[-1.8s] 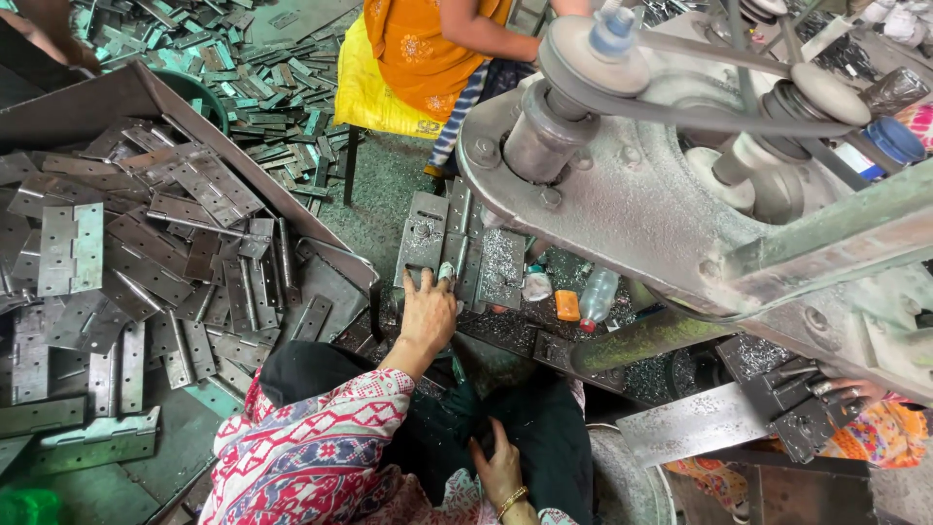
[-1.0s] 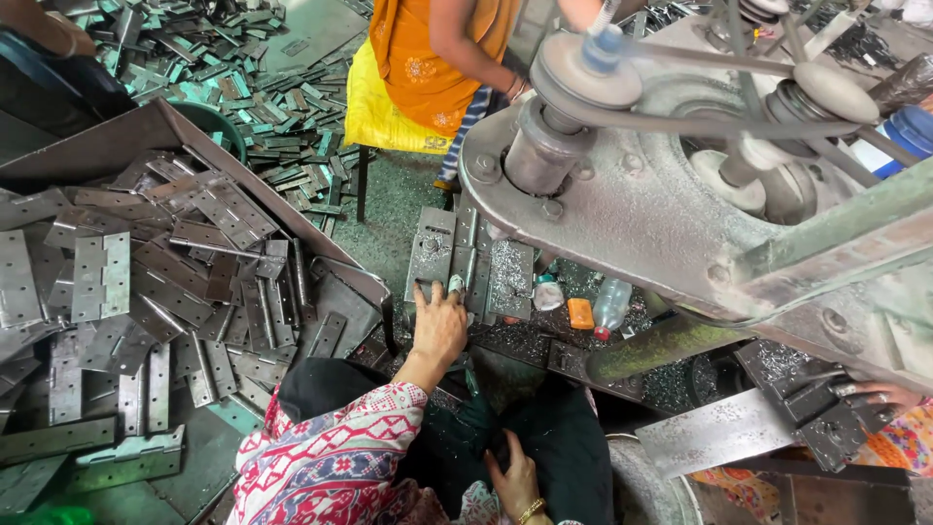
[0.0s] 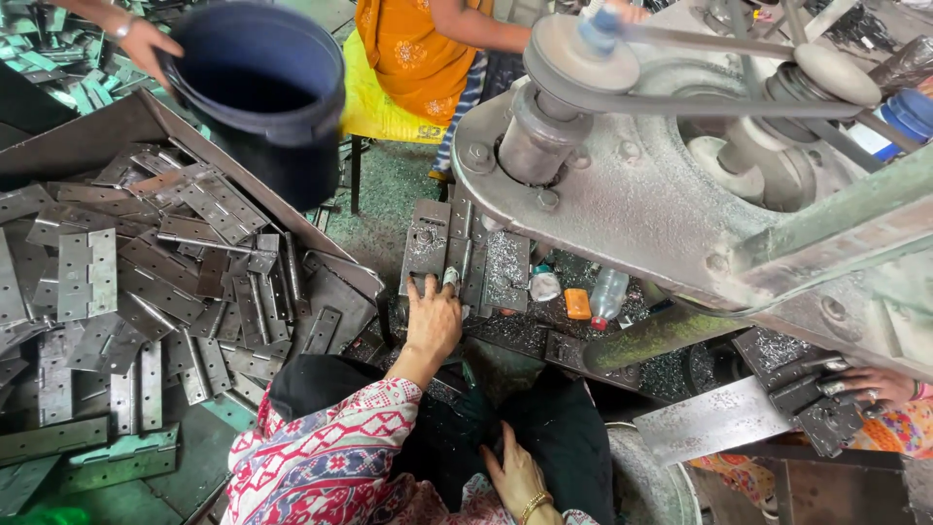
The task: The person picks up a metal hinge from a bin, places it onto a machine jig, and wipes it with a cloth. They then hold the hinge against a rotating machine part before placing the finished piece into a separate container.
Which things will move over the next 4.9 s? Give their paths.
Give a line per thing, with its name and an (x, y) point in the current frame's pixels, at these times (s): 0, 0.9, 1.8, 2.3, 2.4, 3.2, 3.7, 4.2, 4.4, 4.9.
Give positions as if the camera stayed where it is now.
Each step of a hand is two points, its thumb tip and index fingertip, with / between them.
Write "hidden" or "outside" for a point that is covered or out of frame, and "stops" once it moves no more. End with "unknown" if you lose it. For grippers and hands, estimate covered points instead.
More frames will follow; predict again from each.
left hand: (454, 310)/(449, 307) (455, 306)/(446, 303) (453, 298)/(448, 286) (456, 296)/(444, 290) (457, 298)/(446, 289) (460, 286)/(450, 284) (456, 279)/(450, 277) (461, 284)/(447, 281) (462, 294)/(450, 283) (456, 277)/(448, 270)
right hand: (487, 447)/(506, 418) (481, 452)/(502, 426) (474, 458)/(498, 431) (485, 449)/(505, 420) (486, 446)/(506, 418) (484, 457)/(504, 428) (484, 461)/(506, 430) (461, 487)/(481, 475) (474, 461)/(498, 434) (468, 464)/(492, 434)

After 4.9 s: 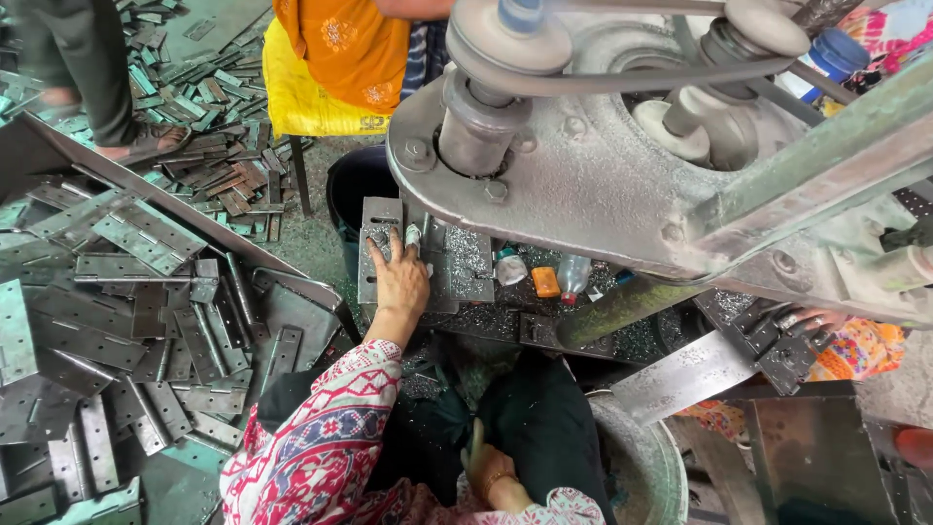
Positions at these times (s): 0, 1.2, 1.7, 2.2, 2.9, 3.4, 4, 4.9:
steel butt hinge: (427, 236) (438, 278) (442, 272) (444, 274) (444, 281) (441, 277) (432, 298) (432, 293)
bent metal lever with cloth-wrapped handle: (452, 394) (465, 388) (472, 382) (476, 382) (471, 388) (468, 384) (456, 381) (456, 381)
left hand: (421, 271)/(413, 265) (429, 322)/(423, 315) (429, 315)/(424, 310) (431, 315)/(427, 309) (436, 323)/(430, 308) (426, 330)/(428, 311) (409, 298)/(401, 287) (425, 335)/(418, 309)
right hand: (462, 453)/(482, 420) (485, 441)/(499, 414) (489, 431)/(505, 409) (491, 431)/(507, 409) (489, 438)/(506, 409) (486, 445)/(503, 412) (477, 381)/(489, 348) (454, 363)/(448, 326)

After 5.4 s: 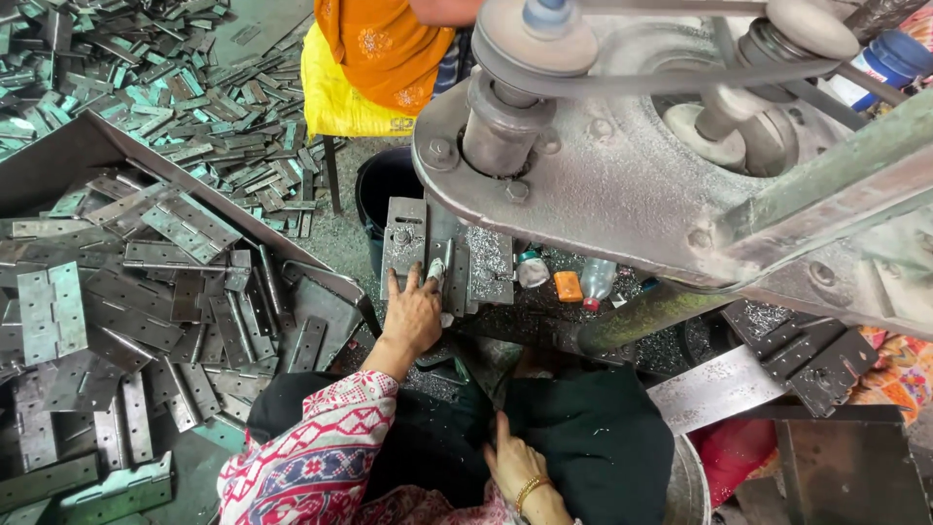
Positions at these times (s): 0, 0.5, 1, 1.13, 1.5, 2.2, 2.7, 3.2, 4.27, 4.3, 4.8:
steel butt hinge: (448, 274) (447, 264) (446, 255) (446, 252) (445, 248) (448, 237) (450, 241) hidden hidden hidden hidden
steel butt hinge: (220, 435) (220, 435) (220, 435) (220, 435) (220, 435) (220, 435) (220, 435) (220, 435) (220, 435) (220, 435) (205, 455)
left hand: (433, 304)/(431, 297) (434, 301)/(430, 289) (441, 286)/(431, 290) (442, 284)/(433, 286) (441, 281)/(433, 282) (444, 280)/(435, 272) (444, 263)/(436, 257) (411, 287)/(408, 257) (238, 436)/(187, 439) (235, 439)/(186, 439) (204, 460)/(179, 447)

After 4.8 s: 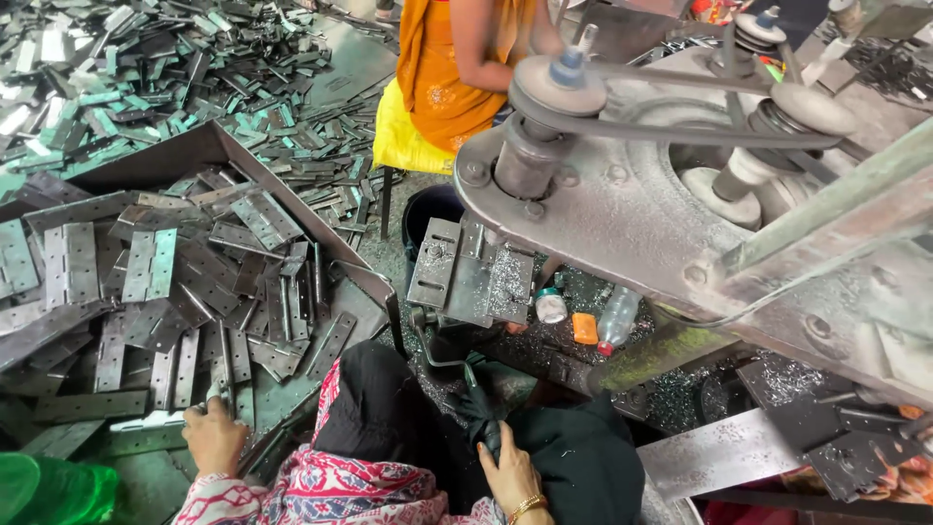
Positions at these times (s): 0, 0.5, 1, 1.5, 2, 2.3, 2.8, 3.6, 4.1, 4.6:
steel butt hinge: (294, 264) (294, 264) (294, 264) (301, 258) (289, 274) (313, 272) (477, 285) (474, 289) (471, 276) (476, 268)
steel butt hinge: (238, 408) (245, 402) (254, 400) hidden hidden hidden (245, 394) stops
bent metal lever with cloth-wrapped handle: (474, 388) (474, 390) (477, 385) (481, 382) (479, 396) (476, 393) (479, 386) (478, 408) (476, 399) (479, 397)
left hand: (234, 419)/(217, 402) (244, 427)/(224, 393) (240, 403)/(222, 374) (313, 283)/(288, 251) (291, 290)/(284, 276) (309, 282)/(306, 271) (461, 329)/(476, 306) (454, 319)/(451, 314) (462, 301)/(456, 292) (463, 297)/(458, 295)
right hand: (481, 444)/(504, 420) (479, 440)/(500, 418) (484, 439)/(502, 416) (492, 438)/(511, 414) (491, 453)/(508, 427) (481, 441)/(502, 421) (483, 433)/(504, 416) (470, 467)/(496, 447) (474, 457)/(497, 441) (483, 472)/(508, 445)

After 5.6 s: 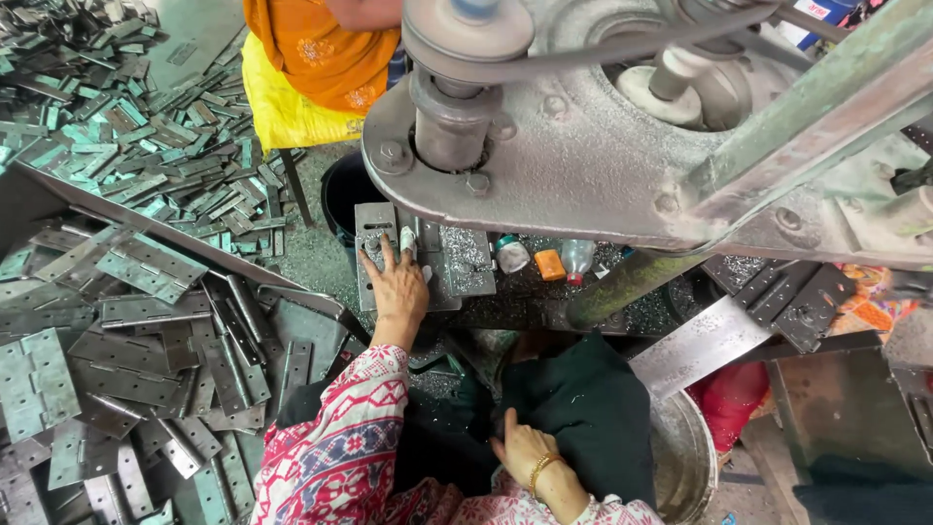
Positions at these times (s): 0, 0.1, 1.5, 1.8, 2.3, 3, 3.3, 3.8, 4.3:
steel butt hinge: (420, 242) (419, 240) (431, 284) (440, 310) (427, 292) (426, 275) (425, 270) (416, 259) (414, 253)
left hand: (419, 271)/(411, 265) (420, 267)/(410, 261) (420, 322)/(420, 295) (412, 311)/(409, 290) (408, 293)/(399, 265) (417, 309)/(414, 301) (416, 308)/(412, 299) (419, 294)/(410, 291) (417, 289)/(409, 282)
right hand: (492, 438)/(512, 421) (486, 445)/(507, 417) (489, 421)/(509, 405) (483, 369)/(493, 345) (452, 333)/(449, 311) (488, 439)/(501, 400) (483, 444)/(498, 407) (488, 447)/(503, 408) (489, 450)/(501, 410)

